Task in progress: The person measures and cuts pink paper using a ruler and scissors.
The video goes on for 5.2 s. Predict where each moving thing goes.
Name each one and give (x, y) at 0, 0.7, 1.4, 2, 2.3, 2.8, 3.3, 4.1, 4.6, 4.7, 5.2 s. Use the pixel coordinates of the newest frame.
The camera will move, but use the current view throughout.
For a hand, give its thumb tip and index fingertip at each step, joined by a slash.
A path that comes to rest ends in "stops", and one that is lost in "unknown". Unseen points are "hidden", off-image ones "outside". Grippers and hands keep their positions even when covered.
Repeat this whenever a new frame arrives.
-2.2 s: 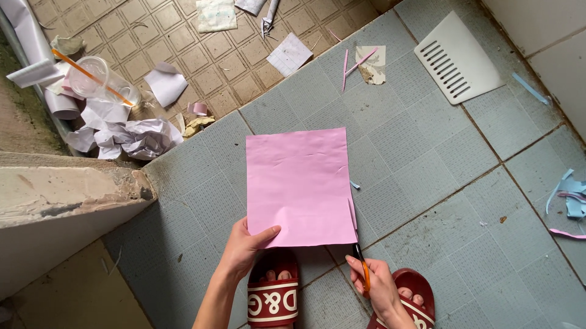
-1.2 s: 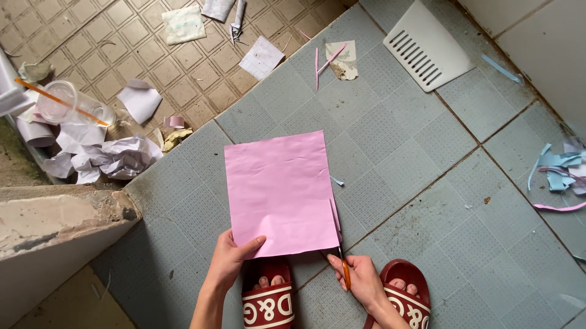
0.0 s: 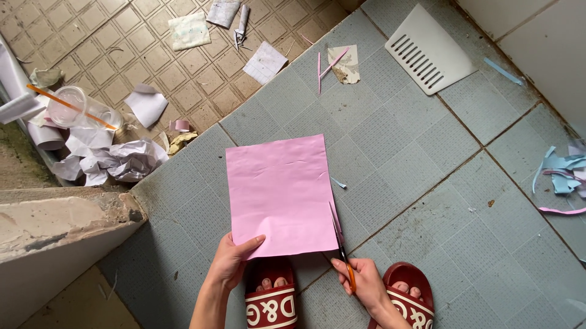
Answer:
square pink paper sheet: (281, 196) (285, 201) (285, 202) (284, 204) (285, 205) (286, 208) (287, 212) (288, 216) stops
left hand: (263, 239)/(261, 227) (268, 244)/(265, 234) (268, 245)/(267, 234) (268, 249)/(266, 238) (268, 249)/(266, 238) (268, 252)/(266, 240) (269, 254)/(266, 245) (270, 259)/(268, 249) stops
right hand: (332, 260)/(341, 281) (335, 261)/(341, 284) (333, 261)/(341, 282) (333, 261)/(340, 282) (335, 260)/(340, 280) (337, 262)/(341, 279) (336, 257)/(343, 279) (337, 257)/(340, 271) (338, 257)/(341, 271) (337, 255)/(338, 269) (336, 252)/(329, 255)

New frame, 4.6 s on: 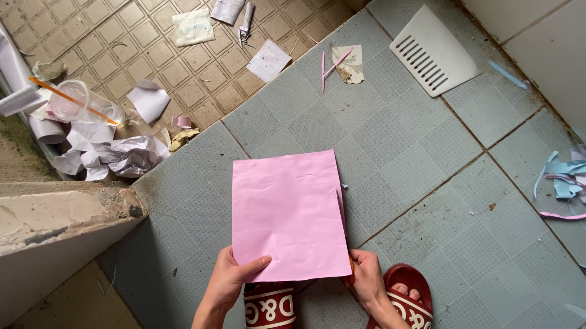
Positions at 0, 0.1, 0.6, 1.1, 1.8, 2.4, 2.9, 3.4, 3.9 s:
left hand: (270, 259)/(267, 250) (269, 259)/(267, 249) (270, 261)/(268, 252) (270, 262)/(267, 253) (271, 264)/(270, 253) (272, 268)/(270, 256) stops
right hand: (338, 258)/(341, 271) (338, 256)/(338, 269) (336, 252)/(330, 255) (338, 252)/(332, 257) (338, 250)/(333, 253) (342, 246)/(338, 257) (342, 244)/(338, 252) (342, 245)/(337, 252) (344, 240)/(341, 249)

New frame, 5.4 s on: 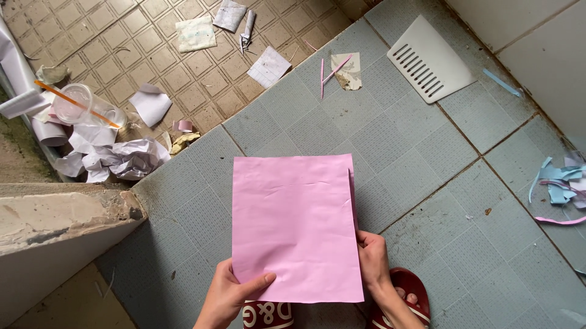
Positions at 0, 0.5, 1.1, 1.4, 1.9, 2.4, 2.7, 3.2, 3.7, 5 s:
square pink paper sheet: (295, 228) (297, 232) (297, 234) (297, 237) (299, 237) (299, 236) (299, 235) (303, 237) (306, 221) (296, 201)
orange-handled scissors: hidden hidden (358, 234) (358, 232) (360, 227) (361, 223) (364, 214) (376, 210) (383, 218) (378, 245)
left hand: (273, 275)/(272, 263) (275, 280)/(274, 265) (274, 282)/(271, 271) (275, 283)/(274, 268) (275, 283)/(274, 270) (276, 282)/(273, 271) (276, 283)/(274, 270) (274, 284)/(270, 277) (224, 230)/(252, 222) (316, 233)/(305, 210)
right hand: (341, 238)/(336, 239) (345, 237)/(341, 243) (347, 233)/(345, 246) (346, 232)/(347, 245) (350, 232)/(350, 244) (347, 230)/(342, 233) (352, 225)/(349, 229) (358, 223)/(362, 232) (359, 226)/(362, 234) (363, 262)/(355, 250)

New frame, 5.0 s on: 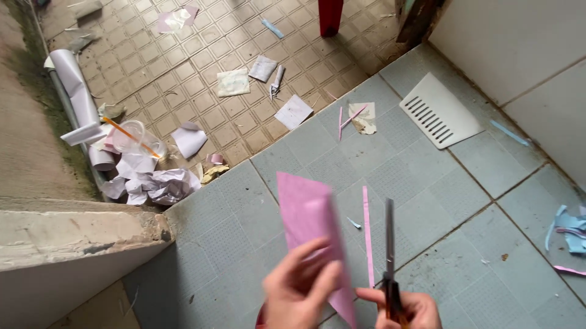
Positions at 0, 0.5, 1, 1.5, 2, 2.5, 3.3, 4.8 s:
square pink paper sheet: (313, 233) (330, 231) (325, 227) (331, 247) (326, 246) (321, 239) (329, 233) hidden
orange-handled scissors: (391, 283) (428, 265) (398, 243) (428, 207) (399, 271) (402, 264) (417, 255) hidden
left hand: (331, 265)/(321, 242) (284, 242)/(274, 227) (297, 217)/(280, 190) (284, 261)/(284, 241) (285, 269)/(284, 253) (277, 266)/(275, 249) (274, 265)/(274, 255) (419, 288)/(409, 274)
right hand: (376, 300)/(368, 287) (409, 270)/(407, 270) (384, 258)/(386, 261) (411, 221)/(407, 222) (389, 283)/(386, 280) (384, 277)/(385, 274) (395, 268)/(395, 264) unknown

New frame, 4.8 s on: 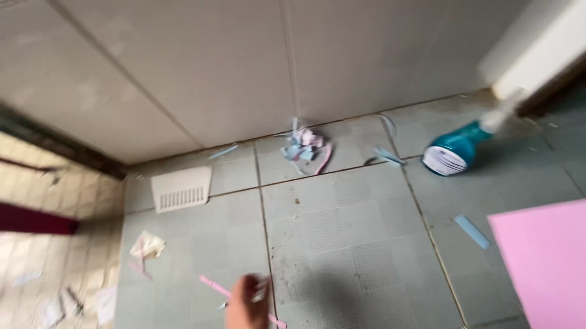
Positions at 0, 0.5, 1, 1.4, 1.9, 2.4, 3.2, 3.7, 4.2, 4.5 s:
square pink paper sheet: hidden hidden outside (561, 328) (517, 284) (520, 283) (531, 288) stops
orange-handled scissors: hidden hidden outside (575, 291) outside outside outside outside outside outside
thin pink paper strip: (224, 292) (261, 202) (286, 142) stops

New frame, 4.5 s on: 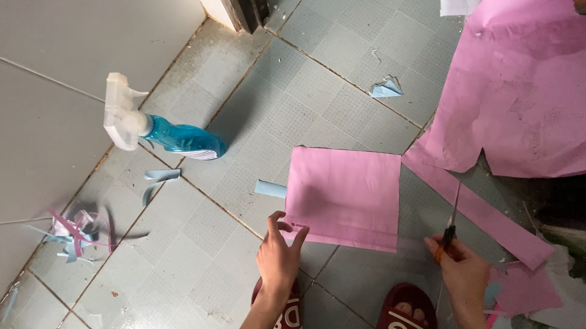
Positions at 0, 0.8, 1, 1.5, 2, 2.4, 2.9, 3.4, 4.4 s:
square pink paper sheet: (343, 197) (343, 197) (343, 197) (343, 197) (350, 200) (351, 202) (357, 208) (362, 211) (357, 215)
orange-handled scissors: (450, 232) (426, 221) (425, 221) (413, 218) (408, 224) (406, 232) (411, 240) (414, 248) (413, 251)
transparent purple ruler: (362, 238) (359, 232) (359, 231) (360, 232) (349, 236) (347, 239) (346, 245) (349, 249) (348, 251)
right hand: (429, 242)/(433, 242) (423, 235)/(430, 237) (425, 236)/(428, 233) (416, 232)/(418, 229) (386, 228)/(398, 228) (387, 243)/(407, 225) (388, 254)/(409, 237) (393, 258)/(411, 242) (391, 261)/(405, 241)

